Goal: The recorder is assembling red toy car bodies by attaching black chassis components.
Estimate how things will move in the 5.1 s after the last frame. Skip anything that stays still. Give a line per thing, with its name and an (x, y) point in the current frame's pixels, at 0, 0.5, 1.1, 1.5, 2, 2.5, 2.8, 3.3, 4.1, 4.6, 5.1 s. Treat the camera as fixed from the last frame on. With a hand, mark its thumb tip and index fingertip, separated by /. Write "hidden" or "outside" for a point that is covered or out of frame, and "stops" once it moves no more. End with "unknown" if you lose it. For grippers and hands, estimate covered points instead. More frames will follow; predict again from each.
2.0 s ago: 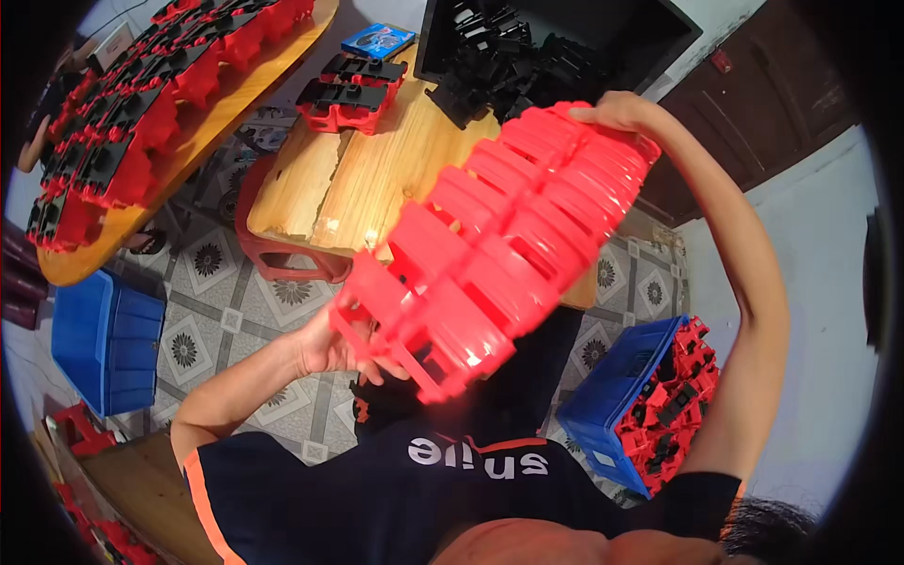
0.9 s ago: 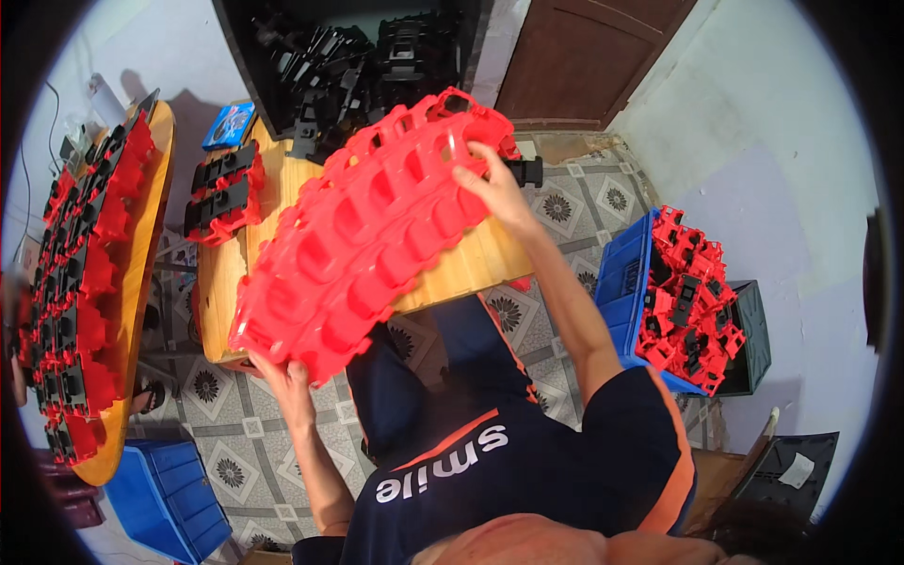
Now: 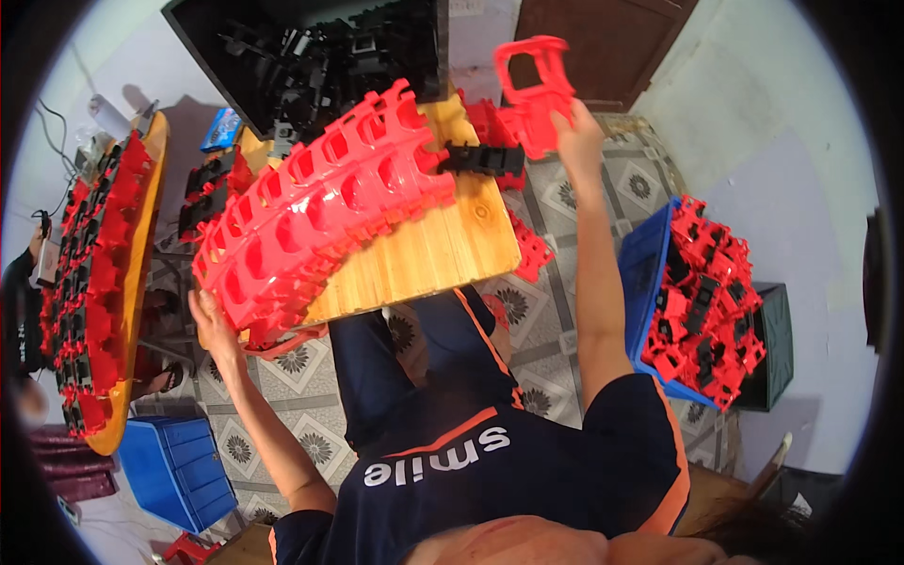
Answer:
long stack of red car bodies: (322, 209) (324, 213) (324, 213) (324, 213) (324, 213) (324, 213) (324, 213) (324, 213) (337, 228) (297, 252) (297, 252)
red car body: (537, 96) (463, 322) (444, 293) (443, 307) (427, 317) (397, 311) (325, 345) (205, 292) (195, 269) stops
black chassis plate: (483, 161) (483, 161) (537, 171) (449, 303) (434, 319) (399, 324) (348, 387) (195, 286) (193, 255) stops
red car body: hidden hidden hidden hidden hidden hidden hidden hidden hidden (473, 201) (424, 232)
left hand: (203, 294)/(191, 291) (467, 340)/(424, 273) (415, 280)/(410, 257) (425, 289)/(419, 256) (434, 311)/(402, 251) (370, 323)/(329, 274) (352, 369)/(252, 346) (173, 289)/(180, 284) (460, 275)/(443, 219) (462, 309)/(410, 194) (390, 256)/(409, 190)
right hand: (553, 111)/(557, 98) (505, 316)/(497, 299) (541, 178)/(539, 166) (477, 345)/(459, 329) (455, 335)/(451, 309) (425, 371)/(421, 282) (407, 372)/(382, 286) (452, 171)/(462, 140) (477, 233)/(477, 207) (499, 285)/(500, 270) (381, 53)/(378, 31)

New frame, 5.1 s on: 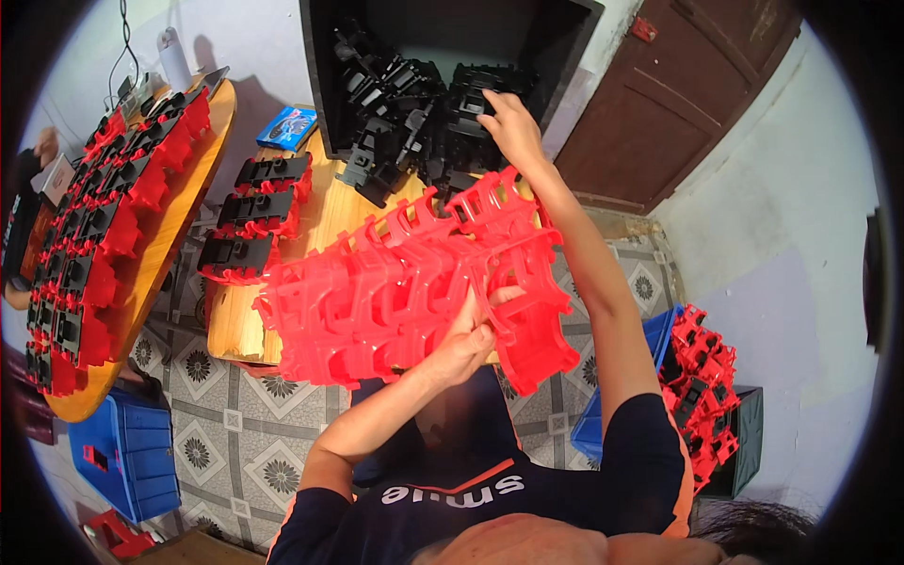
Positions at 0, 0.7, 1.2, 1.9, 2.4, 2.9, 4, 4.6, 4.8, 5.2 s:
long stack of red car bodies: (388, 290) (388, 290) (388, 290) (388, 290) (388, 290) (388, 290) (388, 292) (405, 275) (415, 281) (394, 269)
red car body: (516, 311) (493, 283) (491, 277) (508, 287) (492, 285) (531, 316) (245, 307) (226, 315) (233, 303) (225, 312)
black chassis plate: (473, 102) (552, 293) (535, 308) (549, 278) (520, 277) (539, 312) (237, 291) (214, 299) (223, 288) (219, 300)
left hand: (490, 329)/(499, 265) (468, 297)/(491, 236) (455, 285)/(477, 231) (486, 286)/(486, 230) (492, 311)/(492, 233) (543, 285)/(519, 228) (193, 291)/(205, 303) (201, 300)/(184, 307) (203, 288)/(191, 310) (354, 361)/(314, 324)
right hand: (482, 116)/(487, 93) (561, 322)/(572, 302) (537, 293)/(531, 274) (554, 329)/(585, 324) (521, 328)/(556, 323) (555, 282)/(569, 232) (477, 322)/(482, 257) (512, 312)/(529, 277) (527, 320)/(540, 286) (526, 335)/(554, 292)

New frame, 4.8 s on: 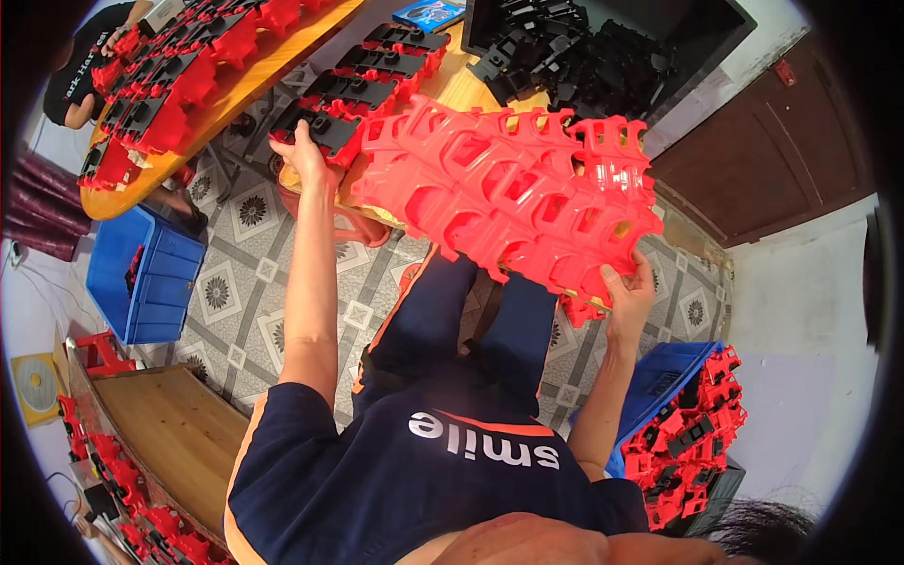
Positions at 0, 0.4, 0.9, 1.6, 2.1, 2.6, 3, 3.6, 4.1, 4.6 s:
long stack of red car bodies: (506, 191) (491, 171) (486, 164) stops
short stack of red car bodies: hidden (490, 217) (465, 347) (429, 337) stops
short stack of red car bodies: hidden (595, 246) (602, 289) (589, 269) (565, 334) (508, 353) stops
red car body: hidden hidden hidden hidden (643, 260) (590, 255) (519, 226) (505, 215) (484, 187) (476, 218)
black chassis plate: hidden hidden hidden hidden hidden hidden hidden (575, 76) (596, 244) (562, 230)
left hand: (299, 119)/(274, 140) (435, 221)/(413, 168) (437, 286)/(431, 282) (542, 300)/(591, 261) (542, 356)/(578, 365) (545, 259)/(525, 212) (504, 214)/(485, 172) (450, 198)/(496, 174) (427, 174)/(468, 154) (420, 200)/(448, 175)
right hand: (603, 264)/(625, 240) (597, 277)/(635, 251) (619, 320)/(648, 297) (614, 301)/(634, 260) (635, 289)/(658, 261) (569, 292)/(609, 257) (591, 214)/(602, 181) (590, 49)/(586, 45) (630, 268)/(624, 267) (564, 226)/(584, 230)

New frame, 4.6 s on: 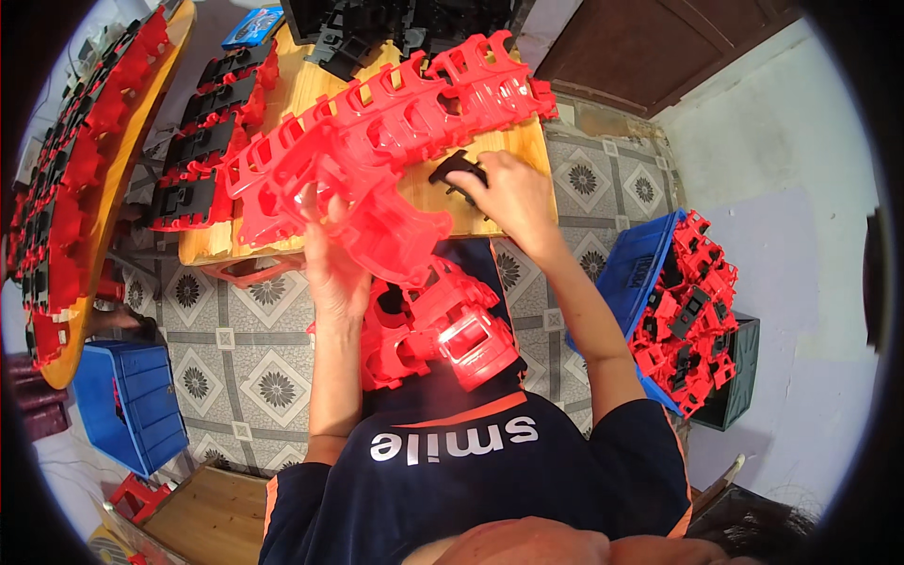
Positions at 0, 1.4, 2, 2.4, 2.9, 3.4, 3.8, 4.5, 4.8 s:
red car body: (360, 212) (382, 226) (380, 227) (358, 208) (436, 154) (65, 427) (31, 376) (22, 318) hidden
black chassis plate: (463, 177) (399, 211) (396, 214) (369, 191) (455, 144) (90, 462) hidden hidden hidden
left hand: (294, 226)/(316, 182) (347, 202)/(366, 163) (354, 180)/(351, 143) (295, 164)/(300, 146) (475, 232)/(313, 134) (115, 418)/(100, 424) unknown
right hand: (463, 172)/(488, 165) (433, 273)/(399, 246) (382, 169)/(382, 128) (420, 228)/(398, 151) (505, 197)/(507, 124) (478, 186)/(455, 89) (454, 155)/(454, 124) (462, 143)/(463, 114) (441, 128)/(439, 98)

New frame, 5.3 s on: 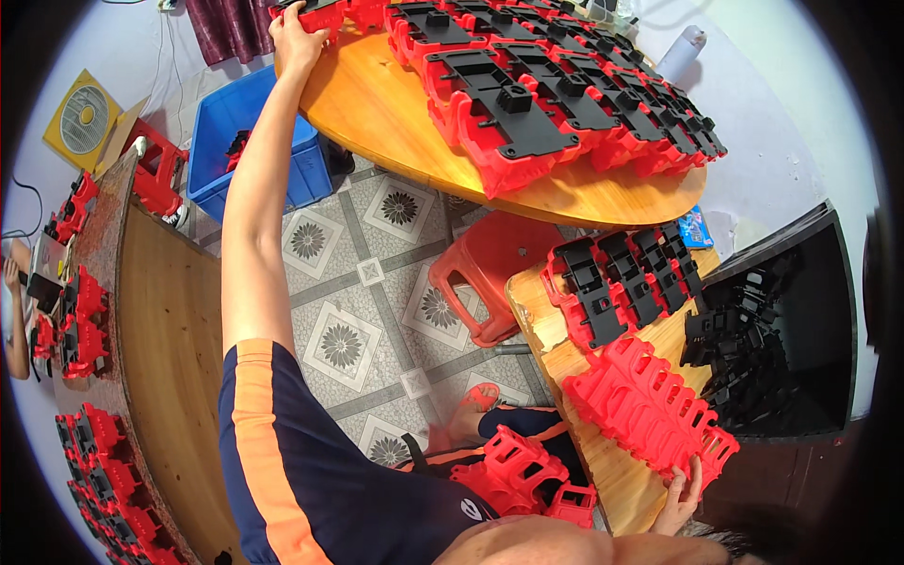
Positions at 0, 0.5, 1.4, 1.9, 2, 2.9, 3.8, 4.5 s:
assembled red and black toy car: (311, 14) (334, 2) (334, 2) (334, 2) (334, 2) hidden hidden hidden
assembled red and black toy car: (501, 113) (501, 113) (501, 113) (393, 110) (342, 77) (371, 38) hidden hidden
assembled red and black toy car: (568, 99) (568, 99) (568, 99) (568, 99) (568, 99) (534, 118) (330, 40) (316, 38)
left hand: (322, 26)/(298, 2) (315, 20)/outside (409, 41)/(376, 5) (441, 151)/(401, 89) (388, 103)/(342, 52) (556, 175)/(533, 121) (341, 49)/(264, 22) (324, 48)/(274, 15)
right hand: (681, 477)/(697, 458) (676, 482)/(691, 464) (681, 491)/(701, 473) (688, 487)/(707, 469) (687, 487)/(706, 468) (686, 491)/(705, 474) (675, 497)/(698, 477) (584, 366)/(623, 328)

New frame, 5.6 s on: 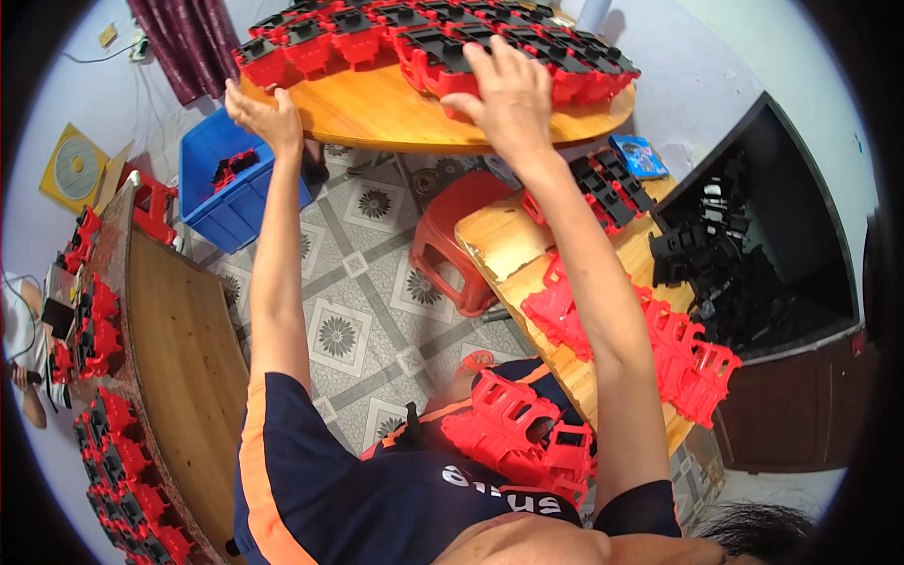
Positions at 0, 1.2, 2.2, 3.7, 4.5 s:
long stack of red car bodies: (653, 346) (653, 346) (645, 337) (607, 321) (610, 325)
red car body: (576, 206) (561, 200) (474, 115) hidden hidden
red car body: (452, 73) (433, 72) hidden hidden hidden
black chassis plate: (452, 51) (430, 47) hidden hidden hidden
left hand: (286, 88)/(235, 77) (587, 228)/(586, 188) (477, 149)/(457, 109) (666, 409)/(671, 396) (598, 445)/(606, 438)
right hand: (460, 95)/(484, 53) (594, 329)/(608, 298) (702, 377)/(717, 365) (604, 444)/(601, 435) (575, 499)/(582, 475)

